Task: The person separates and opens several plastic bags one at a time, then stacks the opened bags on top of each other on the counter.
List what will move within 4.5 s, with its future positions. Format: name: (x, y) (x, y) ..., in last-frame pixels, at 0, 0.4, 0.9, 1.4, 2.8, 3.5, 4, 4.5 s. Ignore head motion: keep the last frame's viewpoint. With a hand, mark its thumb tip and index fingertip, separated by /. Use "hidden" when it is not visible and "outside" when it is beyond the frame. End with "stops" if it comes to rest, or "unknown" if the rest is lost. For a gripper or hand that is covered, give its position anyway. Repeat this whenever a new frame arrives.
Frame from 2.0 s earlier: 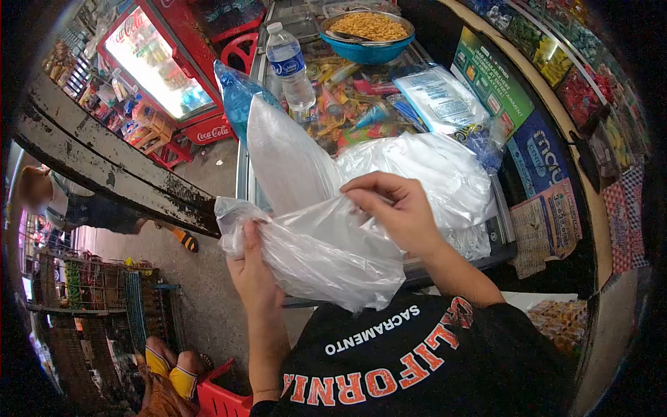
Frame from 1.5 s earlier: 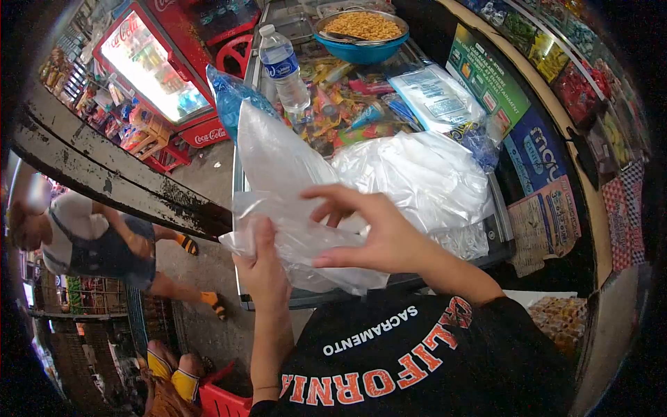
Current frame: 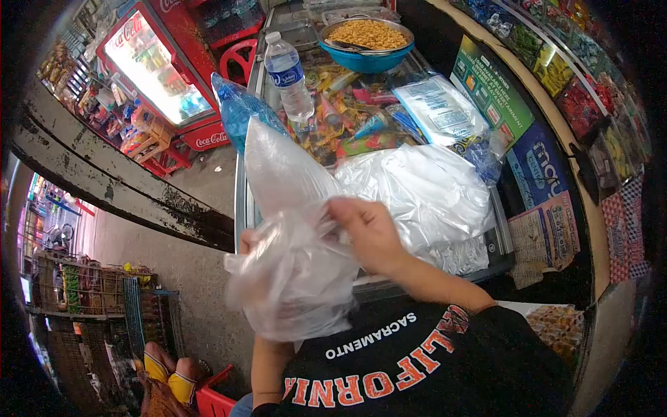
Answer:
translucent plastic bag: (295, 271) (313, 216) (284, 174) (271, 177) (291, 185) (282, 169) (292, 182) (290, 178)
translucent plastic bag: hidden hidden (301, 284) (305, 288) (286, 273) (253, 255) (265, 280) (301, 312)
left hand: (285, 252)/(272, 240) (241, 260)/(245, 244) (264, 215)/(258, 194) (269, 246)/(262, 229) (267, 192)/(266, 187) (314, 198)/(269, 169) (306, 235)/(273, 214) (247, 288)/(267, 247)
right hand: (330, 205)/(316, 220) (373, 121)/(362, 143) (336, 182)/(318, 173) (347, 196)/(335, 193) (327, 174)/(326, 172) (293, 215)/(302, 138) (319, 243)/(327, 167) (292, 294)/(270, 251)

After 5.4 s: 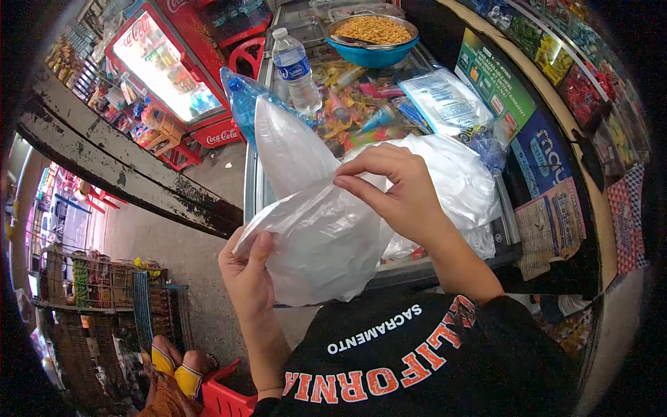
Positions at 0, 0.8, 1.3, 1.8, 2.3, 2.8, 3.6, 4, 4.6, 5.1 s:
translucent plastic bag: (315, 242) (324, 274) (311, 244) (307, 221) (326, 243) (287, 198) (289, 183) (289, 197) (297, 188) (292, 182)
left hand: (260, 238)/(263, 227) (307, 235)/(296, 204) (226, 222)/(249, 209) (169, 243)/(183, 238) (300, 258)/(261, 193) (207, 213)/(222, 203) (279, 195)/(274, 186) (297, 228)/(289, 206) (299, 226)/(287, 209) (306, 231)/(294, 213)
right hand: (347, 185)/(347, 174) (310, 221)/(305, 220) (354, 151)/(341, 178) (380, 141)/(368, 163) (329, 213)/(330, 213) (366, 100)/(335, 111) (341, 171)/(336, 160) (346, 185)/(339, 183) (340, 184)/(341, 176) (340, 194)/(344, 174)

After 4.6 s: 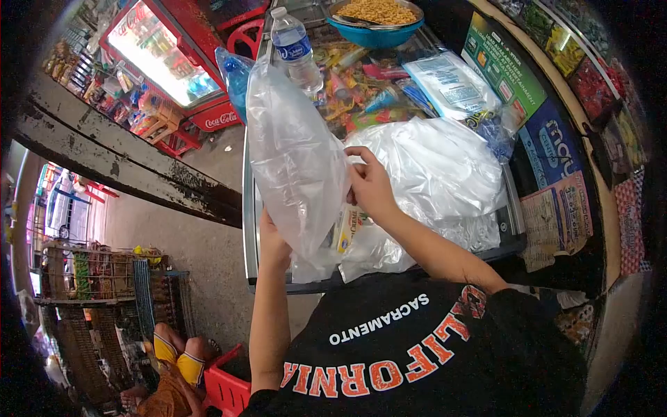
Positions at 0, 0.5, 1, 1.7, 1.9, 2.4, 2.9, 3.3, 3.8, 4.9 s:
translucent plastic bag: (297, 172) (292, 165) (294, 167) (291, 164) (273, 120) (289, 135) (284, 132) stops
translucent plastic bag: (311, 269) (312, 265) (289, 243) (228, 180) (283, 220) (305, 232) (276, 262) (271, 235) (290, 225) (314, 238)
left hand: (300, 213)/(286, 194) (307, 216)/(294, 198) (274, 151)/(285, 145) (237, 109)/(220, 95) (312, 130)/(258, 94) (323, 177)/(271, 145) (217, 239)/(240, 203) (218, 261)/(201, 211) (217, 225)/(215, 212) (275, 202)/(276, 200)
right hand: (343, 168)/(344, 159) (343, 178)/(347, 157) (337, 131)/(336, 132) (307, 126)/(301, 56) (273, 177)/(295, 72) (300, 191)/(323, 116) (304, 254)/(281, 190) (292, 235)/(291, 222) (358, 148)/(332, 143) (301, 201)/(291, 197)

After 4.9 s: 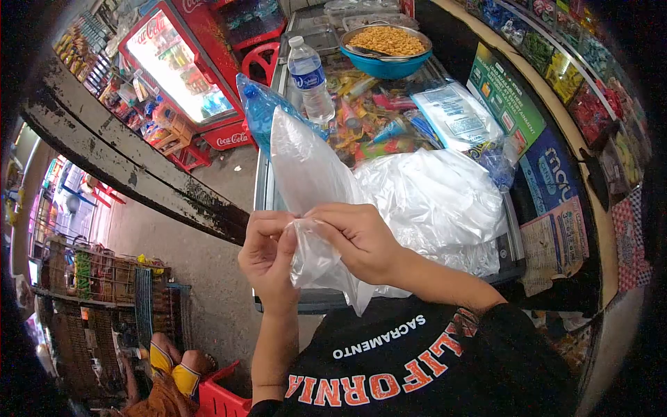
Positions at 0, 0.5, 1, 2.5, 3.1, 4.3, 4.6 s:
translucent plastic bag: (325, 261) (341, 230) (272, 169) (298, 176) (310, 176) (312, 158) (312, 164)
left hand: (293, 227)/(294, 225) (286, 241)/(293, 239) (204, 191)/(225, 158) (306, 239)/(302, 215) (269, 191)/(278, 179) (343, 177)/(278, 144) (318, 235)/(293, 216)
right hand: (316, 228)/(306, 224) (382, 141)/(386, 170) (369, 92)/(331, 90) (356, 201)/(350, 191) (360, 179)/(358, 162) (323, 215)/(339, 143) (411, 277)/(393, 238)

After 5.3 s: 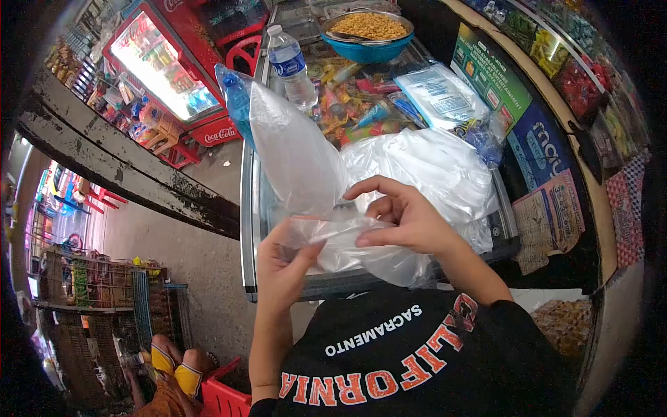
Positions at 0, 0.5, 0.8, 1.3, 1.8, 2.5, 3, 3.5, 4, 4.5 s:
translucent plastic bag: (354, 245) (269, 221) (275, 192) (302, 203) (315, 229) (314, 229) (304, 228) (285, 240) (294, 243) (299, 235)
left hand: (324, 243)/(315, 218) (180, 231)/(178, 217) (172, 240)/(171, 226) (193, 229)/(146, 215) (297, 205)/(299, 194) (311, 210)/(301, 204) (292, 222)/(287, 195) (262, 224)/(274, 207) (283, 211)/(278, 207) (286, 209)/(285, 197)
right hand: (364, 249)/(350, 200) (389, 241)/(378, 216) (401, 148)/(390, 146) (358, 182)/(353, 178) (339, 200)/(339, 188) (327, 199)/(322, 190) (326, 194)/(316, 189) (316, 210)/(314, 211) (309, 227)/(304, 206) (306, 217)/(300, 176)

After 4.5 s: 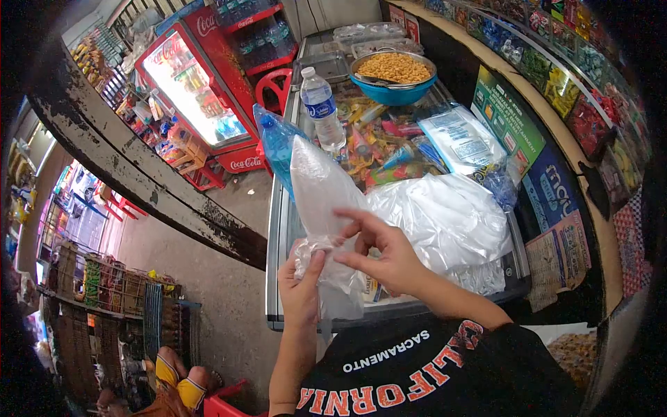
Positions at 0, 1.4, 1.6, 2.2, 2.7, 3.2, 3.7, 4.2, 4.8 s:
translucent plastic bag: (331, 276) (288, 260) (332, 259) (381, 305) (260, 153) (335, 206) (343, 179) (323, 191) (334, 183)
translucent plastic bag: hidden hidden hidden hidden (316, 266) (333, 287) (323, 263) (316, 278) (337, 281)
left hand: (322, 254)/(322, 242) (173, 277)/(182, 272) (186, 265)/(163, 264) (344, 308)/(348, 297) (271, 197)/(274, 182) (310, 216)/(306, 208) (305, 193)/(302, 184) (290, 216)/(292, 207) (333, 243)/(322, 234)
right hand: (341, 262)/(336, 226) (396, 202)/(398, 205) (401, 194)/(405, 195) (444, 209)/(453, 237) (368, 127)/(341, 128) (363, 199)/(359, 192) (352, 170)/(354, 156) (379, 180)/(381, 179) (375, 205)/(361, 203)

